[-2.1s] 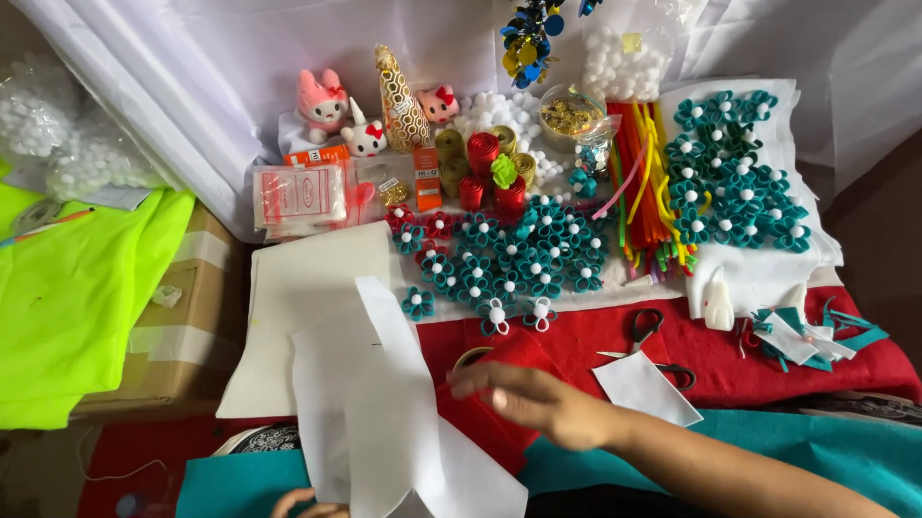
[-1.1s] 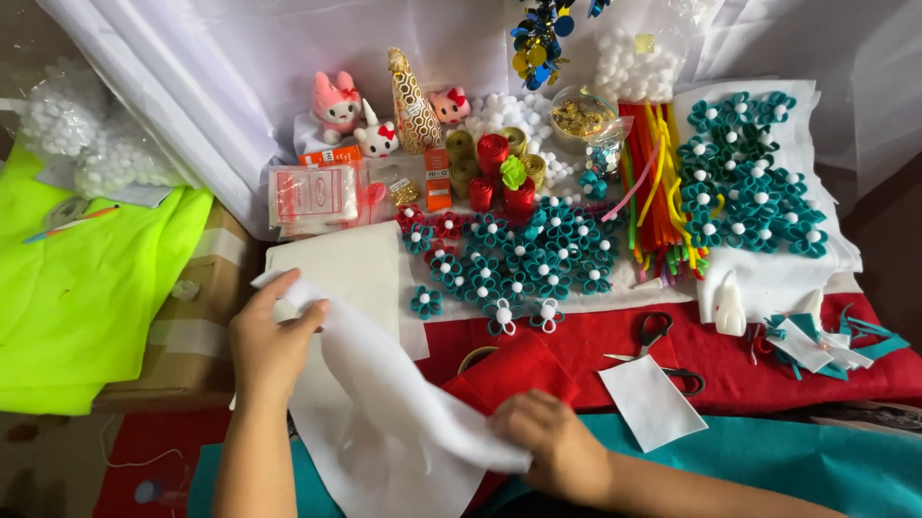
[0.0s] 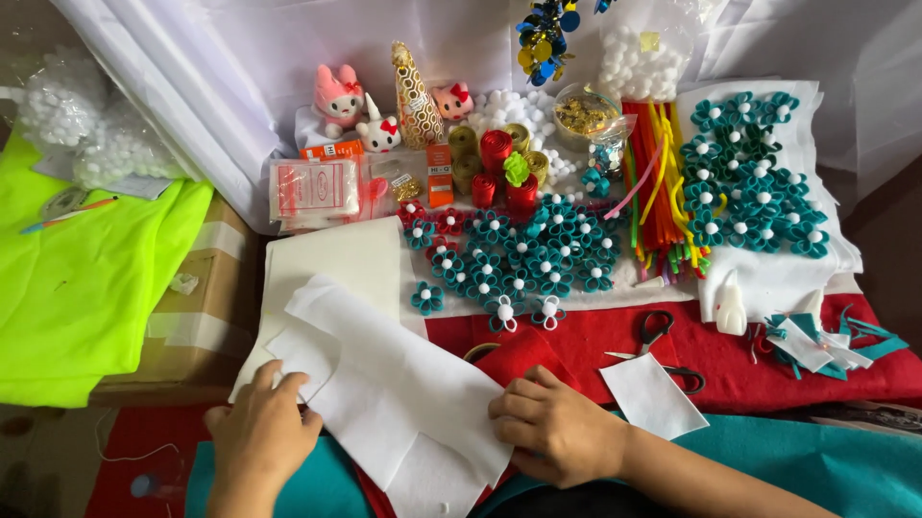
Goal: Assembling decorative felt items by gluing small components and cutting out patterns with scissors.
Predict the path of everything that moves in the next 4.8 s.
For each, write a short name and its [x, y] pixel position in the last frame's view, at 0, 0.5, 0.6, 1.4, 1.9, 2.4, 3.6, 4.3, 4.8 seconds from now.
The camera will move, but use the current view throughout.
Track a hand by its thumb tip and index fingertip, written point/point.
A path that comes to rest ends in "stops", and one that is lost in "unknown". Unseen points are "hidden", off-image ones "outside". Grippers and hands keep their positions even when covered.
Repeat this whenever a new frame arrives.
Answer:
white felt sheet: [403, 403] [402, 395] [405, 395] [424, 376] [406, 406] [394, 399] [420, 379] [503, 408] [396, 307]
left hand: [313, 413]/[311, 375] [369, 369]/[346, 336] [371, 354]/[360, 318] [408, 332]/[405, 304] [347, 365]/[369, 376] [366, 472]/[391, 432] [359, 446]/[322, 455] [490, 413]/[446, 368] [371, 341]/[355, 311]
right hand: [506, 450]/[507, 436] [509, 461]/[478, 428] [506, 426]/[489, 411] [534, 373]/[511, 364] [559, 481]/[520, 463] [458, 367]/[461, 352] [490, 405]/[511, 388] [552, 363]/[543, 350] [545, 358]/[531, 323]

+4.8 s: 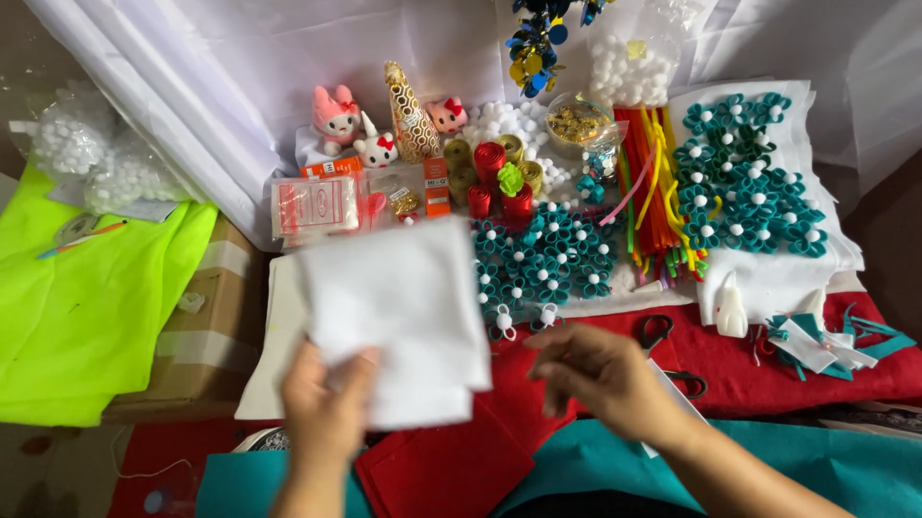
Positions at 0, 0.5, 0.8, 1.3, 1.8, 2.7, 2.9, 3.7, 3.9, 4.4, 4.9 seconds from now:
white felt sheet: [396, 324] [328, 300] [326, 298] [321, 301] hidden hidden hidden hidden hidden hidden hidden
folded red felt: [468, 446] [468, 446] [468, 446] [478, 435] [318, 275] [340, 305] [338, 305] [325, 310] [328, 308] [330, 313] [324, 317]
roll of tape: [486, 381] [486, 381] [486, 381] [486, 381] [486, 381] [486, 381] [494, 386] [458, 370] [430, 362] [408, 363] [402, 366]
cream felt sheet: [281, 338] [281, 338] [281, 338] [281, 338] [281, 338] [281, 338] [278, 352] [263, 349] [376, 337] [283, 328] [268, 346]
left hand: [373, 358]/[357, 329] [310, 320]/[294, 302] [338, 328]/[278, 285] [442, 463]/[428, 437] [317, 303]/[285, 275] [395, 307]/[357, 261] [393, 340]/[335, 281] [402, 364]/[365, 302] [324, 318]/[264, 288] [314, 343]/[254, 335] [522, 383]/[496, 335]
right hand: [546, 371]/[530, 336] [640, 290]/[631, 292] [572, 337]/[562, 328] [557, 345]/[551, 315] [599, 309]/[591, 286] [519, 423]/[507, 395] [513, 421]/[511, 412] [478, 398]/[473, 390] [449, 386]/[449, 382] [449, 396]/[422, 375] [630, 343]/[641, 350]

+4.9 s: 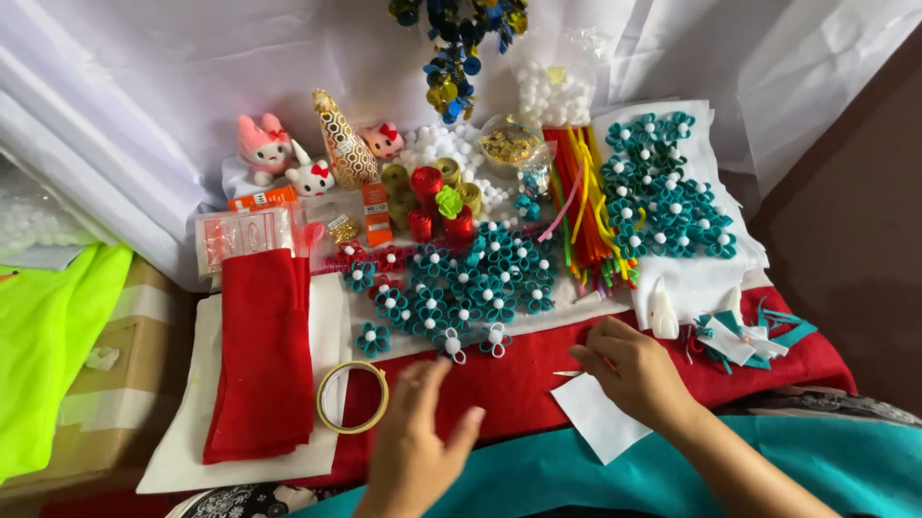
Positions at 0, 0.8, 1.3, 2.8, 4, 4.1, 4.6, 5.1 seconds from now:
teal felt flower: [527, 207] [527, 207] [527, 207] [510, 197] hidden hidden hidden [501, 204]
dark green felt flower: hidden hidden hidden hidden hidden hidden [483, 210] [483, 236]
left hand: [471, 405]/[442, 358] [479, 411]/[459, 409] stops
right hand: [572, 353]/[583, 359] [457, 238]/[473, 214] [447, 228]/[460, 207] [513, 196]/[517, 195] [498, 215]/[496, 206] [497, 209]/[495, 205] [487, 207]/[485, 201] [500, 201]/[502, 195]

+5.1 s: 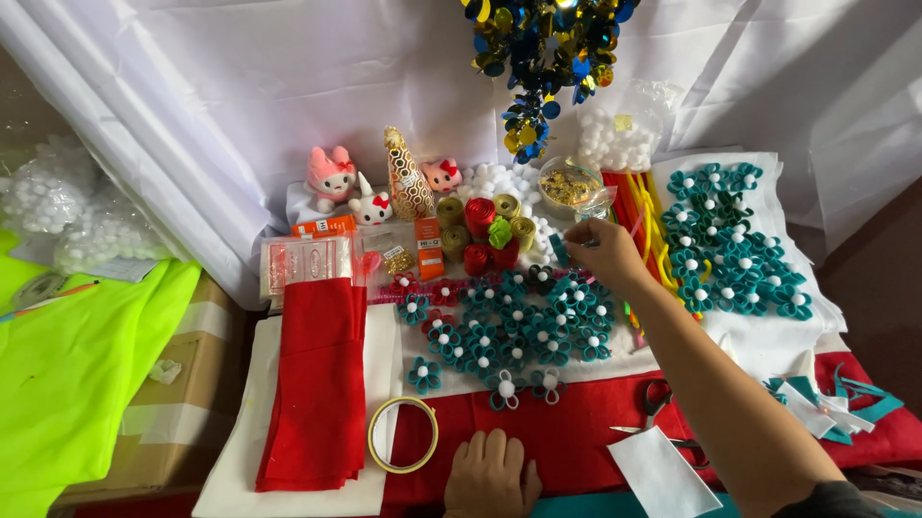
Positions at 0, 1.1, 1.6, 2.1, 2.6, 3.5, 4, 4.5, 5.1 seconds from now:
teal felt flower: [562, 248] [571, 251] [571, 251] [571, 251] [565, 249] [538, 260] [571, 252] stops
dark green felt flower: [540, 278] [540, 278] [540, 278] [540, 278] [540, 278] [540, 278] [534, 266] [531, 258] [519, 266]
right hand: [564, 245]/[565, 238] [629, 347]/[625, 338] [629, 345]/[628, 331] [579, 293]/[560, 279] [574, 246]/[565, 245] [545, 255]/[535, 252] [538, 281]/[539, 284] [541, 290]/[540, 284] [523, 273]/[515, 272]

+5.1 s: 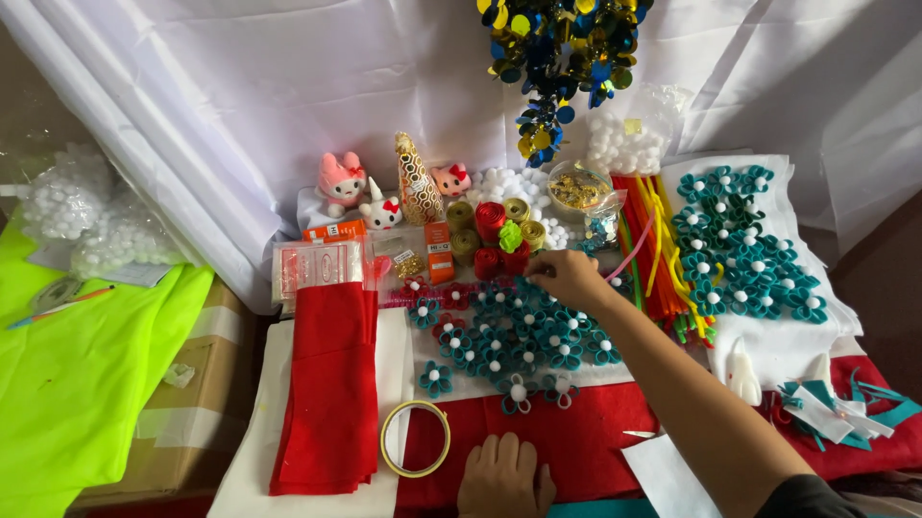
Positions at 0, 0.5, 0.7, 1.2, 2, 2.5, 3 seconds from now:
right hand: [534, 277]/[526, 277] [530, 279]/[522, 275] [532, 276]/[517, 275] [528, 269]/[510, 262] [508, 300]/[500, 288] [510, 286]/[502, 281] [430, 347]/[422, 351]

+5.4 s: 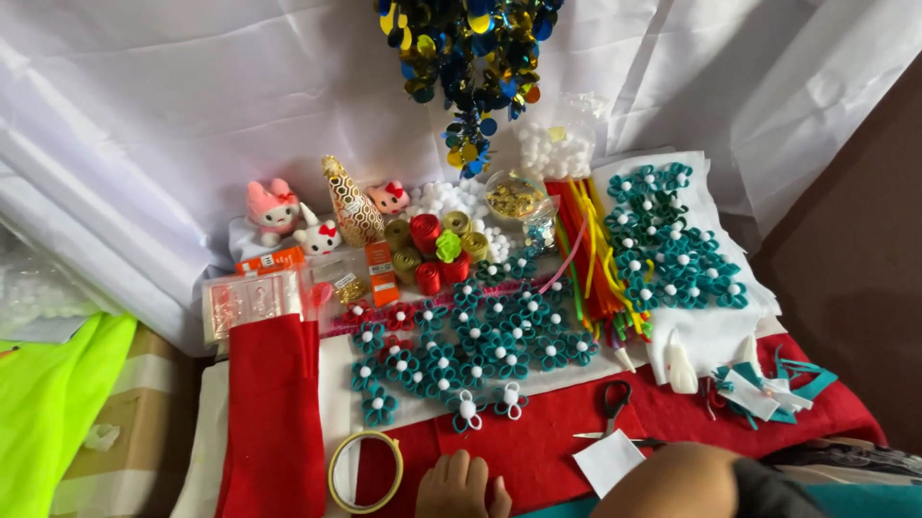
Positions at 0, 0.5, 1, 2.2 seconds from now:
right hand: [384, 445]/[384, 443] [503, 360]/[497, 351] [510, 350]/[504, 341] [477, 334]/[469, 332]

